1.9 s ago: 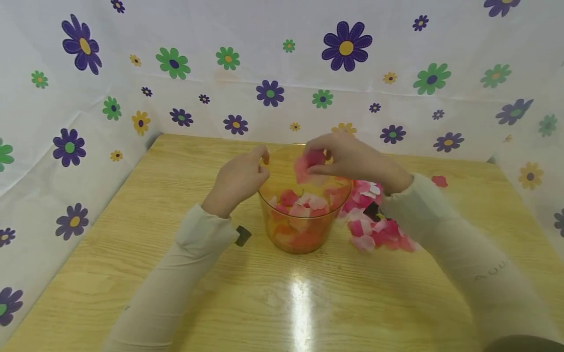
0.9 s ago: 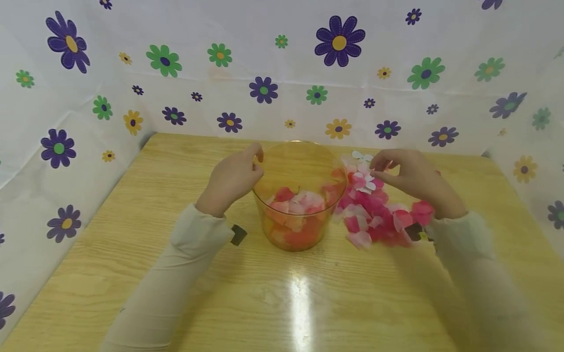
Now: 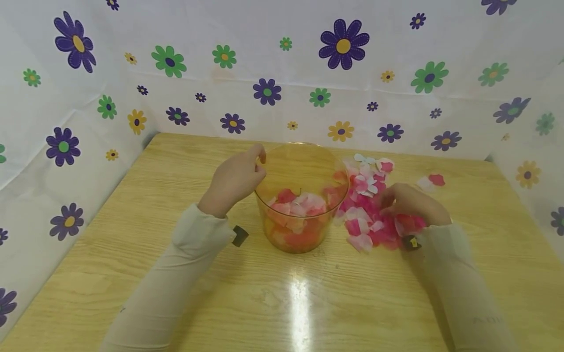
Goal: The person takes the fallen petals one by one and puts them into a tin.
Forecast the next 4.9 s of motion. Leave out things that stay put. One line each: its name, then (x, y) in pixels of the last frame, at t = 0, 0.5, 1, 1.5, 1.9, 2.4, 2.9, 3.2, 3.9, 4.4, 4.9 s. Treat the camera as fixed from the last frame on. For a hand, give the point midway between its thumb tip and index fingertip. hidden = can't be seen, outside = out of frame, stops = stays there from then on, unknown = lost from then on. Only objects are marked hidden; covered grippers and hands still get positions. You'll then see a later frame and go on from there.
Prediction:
bright pink petal: hidden (384, 200) (374, 192) (350, 156) (317, 180) hidden hidden hidden hidden hidden hidden
pale pink petal: hidden hidden hidden hidden hidden hidden hidden (363, 199) (358, 193) (335, 157) (310, 202)
right hand: (361, 209) (359, 207) (359, 194) (342, 160) (315, 173) (340, 173) (339, 210) (341, 208) (342, 189) (328, 155) (322, 175)

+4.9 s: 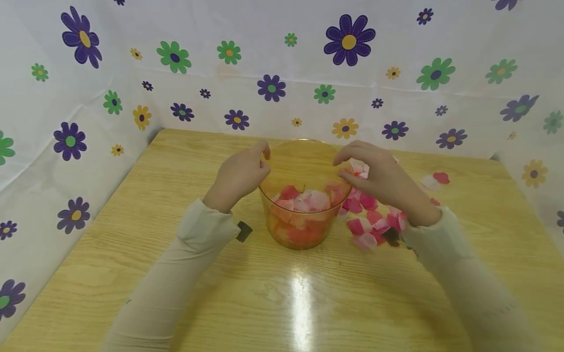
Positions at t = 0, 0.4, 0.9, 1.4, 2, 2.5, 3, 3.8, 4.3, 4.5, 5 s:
light pink petal: hidden hidden hidden hidden (356, 200) (355, 199) (359, 192) (303, 201) hidden hidden hidden
right hand: (326, 172) (348, 180) (330, 190) unknown

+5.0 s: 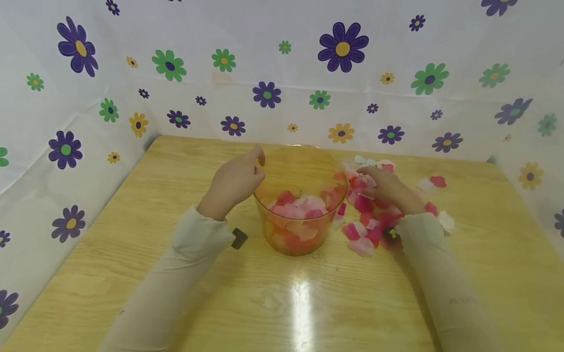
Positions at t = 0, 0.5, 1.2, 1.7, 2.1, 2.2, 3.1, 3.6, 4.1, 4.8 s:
pink and white petal: hidden hidden (364, 182) (369, 177) (369, 174) (369, 164) (311, 213) stops
right hand: (345, 182) (346, 189) (353, 186) (357, 183) (357, 178) (357, 169) (340, 170) (363, 191) (375, 219) (379, 212)

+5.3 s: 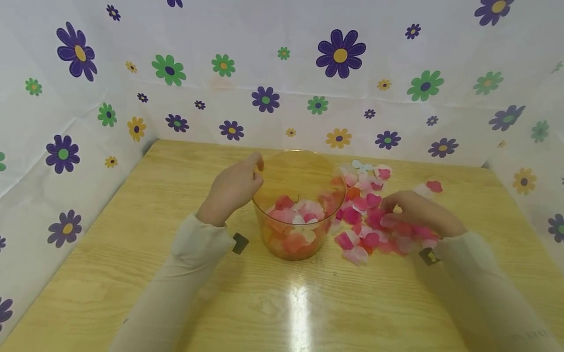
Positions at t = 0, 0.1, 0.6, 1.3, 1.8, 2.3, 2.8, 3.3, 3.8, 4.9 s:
deep pink petal: (383, 210) (383, 210) (363, 166) (304, 195) stops
right hand: (365, 217) (364, 217) (355, 172) (308, 177) (340, 175) (363, 207) (354, 219) (351, 223) (356, 213) (346, 192)

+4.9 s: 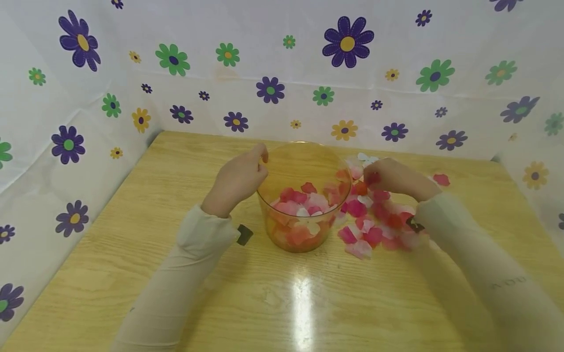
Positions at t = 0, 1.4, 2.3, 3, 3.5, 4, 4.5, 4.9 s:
soft pink petal: hidden hidden hidden (378, 183) (378, 182) (358, 155) hidden hidden
right hand: (351, 186) (349, 180) (360, 210) (364, 182) (361, 187) (348, 159) (336, 166) (364, 172)

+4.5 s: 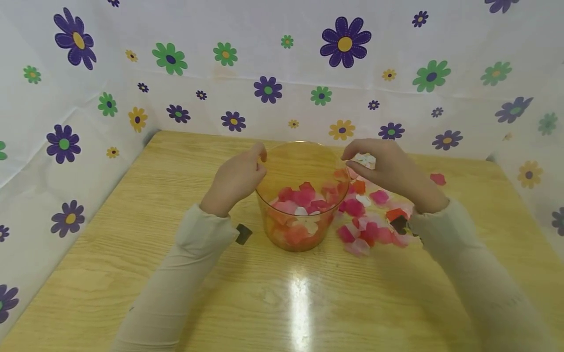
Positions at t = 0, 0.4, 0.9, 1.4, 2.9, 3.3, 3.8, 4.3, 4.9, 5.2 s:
red-orange petal: (358, 187) (358, 187) (358, 187) (360, 185) (381, 197) (363, 169) (325, 194) hidden hidden hidden
left hand: (255, 165) (255, 165) (256, 165) (256, 165) (255, 166) (255, 166) (256, 167) (267, 152) (269, 153) (260, 154)
right hand: (334, 165) (361, 172) (350, 182) (341, 188) (364, 193) (348, 170) (316, 184) (352, 172) (374, 176) (343, 186)

